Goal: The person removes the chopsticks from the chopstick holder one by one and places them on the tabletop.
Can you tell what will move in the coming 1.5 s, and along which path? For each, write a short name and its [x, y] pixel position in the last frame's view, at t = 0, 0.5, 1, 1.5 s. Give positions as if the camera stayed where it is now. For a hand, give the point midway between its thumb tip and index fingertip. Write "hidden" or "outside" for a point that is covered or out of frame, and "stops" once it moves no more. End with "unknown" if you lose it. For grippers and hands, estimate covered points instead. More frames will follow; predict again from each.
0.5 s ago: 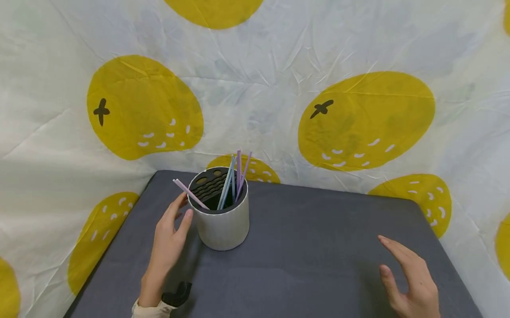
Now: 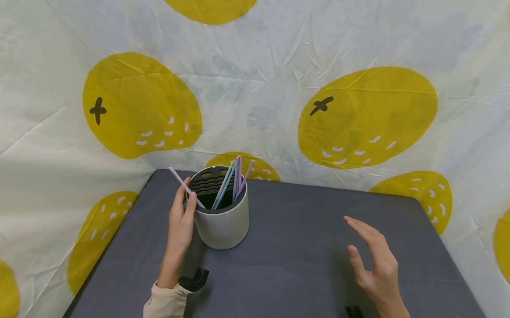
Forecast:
right hand: [355, 235] [323, 219] [282, 204] [248, 196]

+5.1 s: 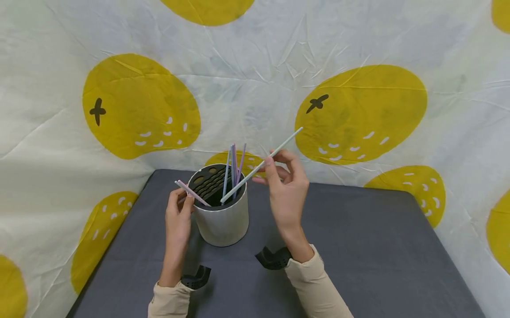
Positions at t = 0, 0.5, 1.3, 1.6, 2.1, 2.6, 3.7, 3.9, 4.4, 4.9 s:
pale green chopstick: [262, 164] [285, 179] [278, 221] [275, 226] [271, 232] stops
right hand: [272, 158] [297, 161] [284, 205] [280, 211] [274, 216] [273, 210] [238, 182] [236, 178] [239, 173] [243, 173]

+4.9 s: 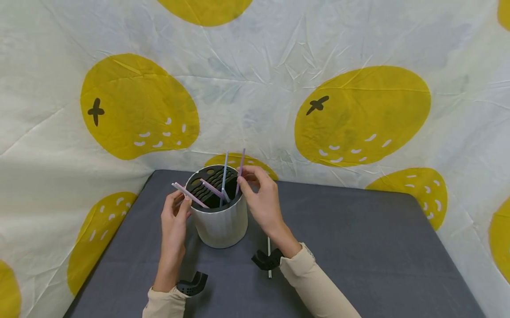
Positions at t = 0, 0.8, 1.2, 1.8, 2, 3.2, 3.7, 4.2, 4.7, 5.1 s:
purple chopstick: [240, 173] [270, 167] [282, 172] [283, 214] [282, 224] [278, 239] [278, 238] [279, 242] stops
right hand: [241, 176] [282, 158] [302, 157] [291, 189] [287, 203] [283, 221] [282, 221] [276, 210] [257, 198] [236, 200]

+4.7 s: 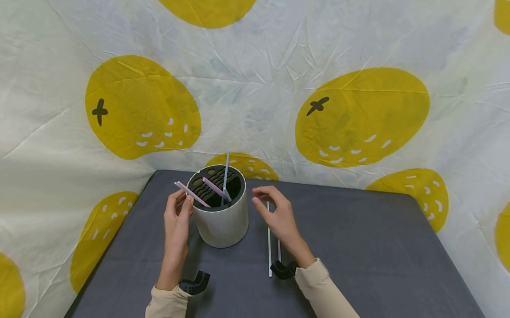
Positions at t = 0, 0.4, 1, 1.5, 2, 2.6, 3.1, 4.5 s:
light blue chopstick: [228, 195] [228, 195] [230, 188] [253, 182] [280, 175] [282, 198] [290, 216] [290, 239]
right hand: [258, 197] [237, 199] [235, 197] [256, 182] [294, 170] [294, 185] [298, 201] [296, 224]

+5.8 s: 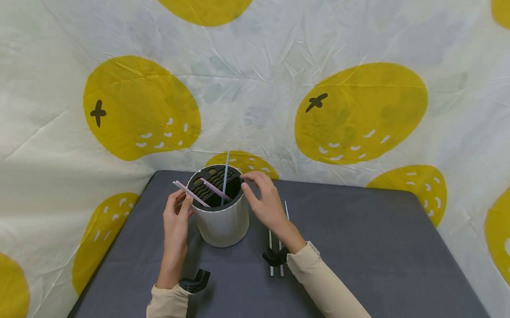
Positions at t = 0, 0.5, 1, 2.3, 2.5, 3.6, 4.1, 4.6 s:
purple chopstick: [217, 191] [217, 191] [213, 188] [256, 168] [273, 160] [303, 206] [304, 228] [298, 232]
right hand: [246, 183] [227, 188] [221, 192] [258, 165] [277, 157] [310, 190] [308, 211] [305, 219]

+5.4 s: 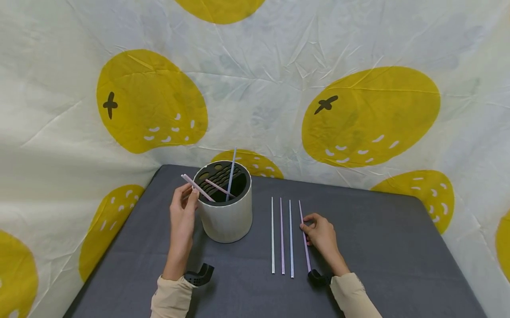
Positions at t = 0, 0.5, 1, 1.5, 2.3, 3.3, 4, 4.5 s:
pink chopstick: [220, 188] [220, 188] [220, 188] [220, 188] [234, 180] [291, 172] [301, 210] [315, 232]
right hand: [308, 224] [303, 213] [271, 191] [229, 192] [236, 189] [306, 161] [311, 192] [320, 213]

